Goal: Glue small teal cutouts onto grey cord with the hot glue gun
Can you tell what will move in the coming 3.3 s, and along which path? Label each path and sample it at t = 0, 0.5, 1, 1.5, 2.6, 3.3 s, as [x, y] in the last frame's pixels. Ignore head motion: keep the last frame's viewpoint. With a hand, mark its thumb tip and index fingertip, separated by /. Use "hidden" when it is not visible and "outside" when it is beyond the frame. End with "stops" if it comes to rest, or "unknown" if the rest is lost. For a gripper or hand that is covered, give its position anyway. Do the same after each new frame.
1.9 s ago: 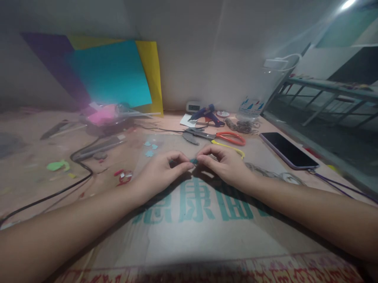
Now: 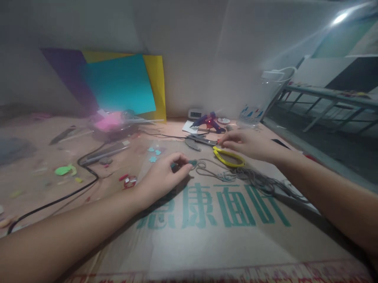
small teal cutout piece: [193, 163] [194, 166] [194, 166] [197, 171] [193, 166] hidden
grey cord: [245, 178] [243, 177] [239, 176] [263, 181] hidden hidden
scissors with red and yellow handles: [217, 148] [218, 148] [230, 127] [211, 166] [227, 169] [226, 169]
left hand: [191, 165]/[189, 168] [190, 169]/[189, 171] [190, 169]/[189, 170] [196, 175]/[195, 176] [192, 168]/[193, 170] [192, 172]/[195, 168]
right hand: [222, 143]/[221, 146] [223, 154]/[215, 144] [220, 141]/[221, 133] [201, 172]/[202, 159] [224, 184]/[224, 165] [223, 182]/[222, 165]

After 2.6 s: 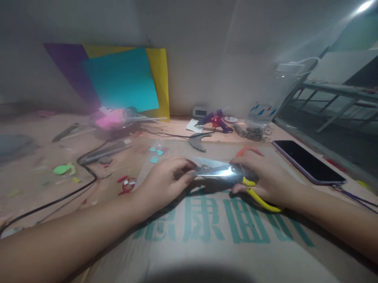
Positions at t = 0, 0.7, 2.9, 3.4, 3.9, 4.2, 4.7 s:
grey cord: hidden hidden [247, 179] [250, 180] [245, 179] [244, 178] [225, 176]
scissors with red and yellow handles: [235, 174] [233, 173] [238, 149] [240, 149] stops
right hand: [231, 190]/[232, 168] [230, 188]/[229, 168] [244, 154]/[236, 147] [245, 153]/[236, 147] [255, 145]/[245, 145] [261, 163]/[241, 158] [240, 185]/[233, 191]

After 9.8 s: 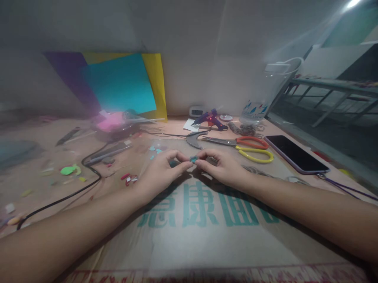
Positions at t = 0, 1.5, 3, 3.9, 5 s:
grey cord: [254, 171] [254, 171] [237, 173] [235, 171] [204, 167]
blue hot glue gun: [210, 119] [210, 119] [210, 119] hidden [237, 159]
right hand: [196, 161]/[196, 164] [195, 160]/[196, 165] [206, 137]/[205, 142] unknown

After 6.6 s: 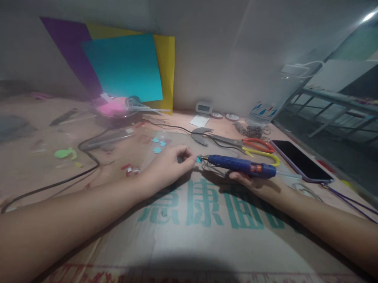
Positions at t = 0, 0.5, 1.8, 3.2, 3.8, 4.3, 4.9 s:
grey cord: [211, 169] [211, 168] [249, 173] [270, 175] stops
blue hot glue gun: [239, 165] [243, 170] [223, 114] [228, 116] stops
left hand: [194, 159]/[192, 165] [193, 158]/[191, 165] [196, 157]/[192, 165] [201, 159]/[197, 169] [202, 164]/[197, 170] [204, 170]/[198, 172] [202, 165]/[197, 173]
right hand: [231, 167]/[224, 164] [226, 177]/[235, 176] [226, 127]/[231, 126] [206, 157]/[204, 160] [205, 158]/[203, 161] [205, 161]/[202, 164] [205, 159]/[203, 160]

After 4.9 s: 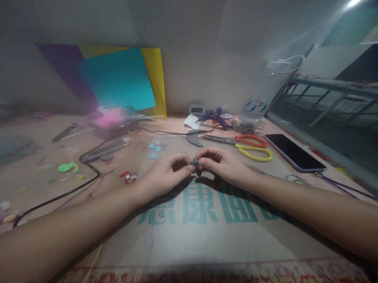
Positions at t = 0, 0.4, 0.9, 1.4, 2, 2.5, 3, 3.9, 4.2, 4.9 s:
grey cord: [257, 170] [258, 171] [258, 171] [258, 170] hidden hidden [203, 168] [201, 167] [201, 166] [257, 171]
right hand: [196, 160]/[196, 161] [197, 162]/[198, 162] [199, 156]/[197, 162] [195, 166]/[195, 160] [197, 161]/[198, 162] [196, 161]/[197, 163] [201, 151]/[203, 155] [205, 155]/[207, 150] [206, 154]/[209, 151] [198, 160]/[195, 160]

